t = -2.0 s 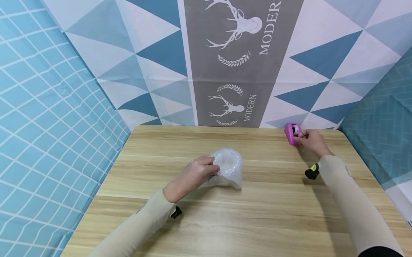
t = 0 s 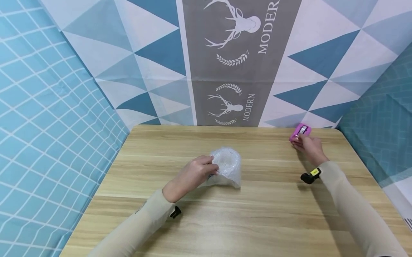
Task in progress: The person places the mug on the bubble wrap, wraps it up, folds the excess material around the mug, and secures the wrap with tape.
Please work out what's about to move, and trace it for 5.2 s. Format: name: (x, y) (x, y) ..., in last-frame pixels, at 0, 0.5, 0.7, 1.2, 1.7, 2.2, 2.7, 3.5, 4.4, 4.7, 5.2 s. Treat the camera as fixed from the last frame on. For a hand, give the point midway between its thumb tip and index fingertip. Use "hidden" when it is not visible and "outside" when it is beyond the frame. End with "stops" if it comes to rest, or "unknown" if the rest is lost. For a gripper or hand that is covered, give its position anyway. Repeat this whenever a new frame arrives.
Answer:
right hand: (295, 134) (303, 135) (299, 136) (296, 138) (297, 140) (295, 141) (255, 144) (217, 162) (214, 166) (219, 171) (223, 168)

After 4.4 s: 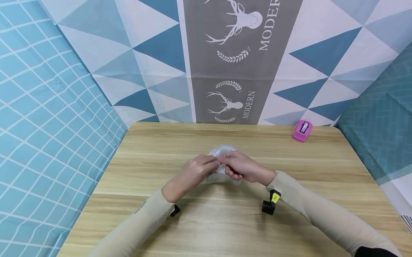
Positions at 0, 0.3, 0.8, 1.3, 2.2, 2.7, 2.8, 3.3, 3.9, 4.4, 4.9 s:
right hand: (215, 164) (220, 170) (224, 167) (218, 168) (218, 173) (216, 174) (217, 173) (223, 167) (218, 170) stops

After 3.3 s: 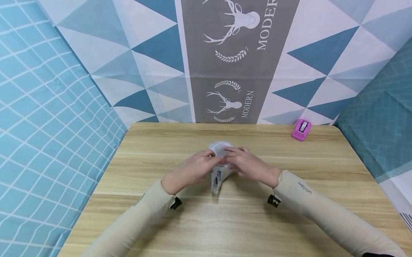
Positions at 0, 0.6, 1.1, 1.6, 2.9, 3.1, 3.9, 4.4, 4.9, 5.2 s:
left hand: (214, 164) (214, 165) (215, 165) (213, 166) (205, 171) (212, 180) (200, 173) (190, 160) (186, 158) (190, 159)
right hand: (222, 166) (218, 169) (219, 169) (219, 170) (232, 161) (232, 160) (229, 170) (224, 178) (237, 176) (238, 168)

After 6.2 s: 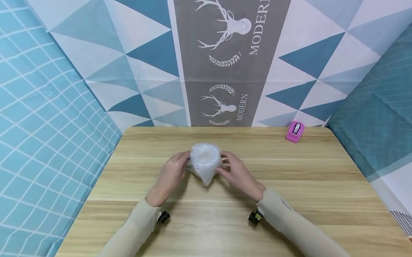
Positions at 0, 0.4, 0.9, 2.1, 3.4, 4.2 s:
bubble-wrapped mug: (205, 162) (198, 157) (187, 149) (184, 147) (177, 136) (175, 132)
left hand: (184, 157) (177, 152) (167, 146) (175, 152) (168, 138) (165, 134)
right hand: (214, 162) (205, 159) (193, 151) (190, 151) (181, 138) (180, 135)

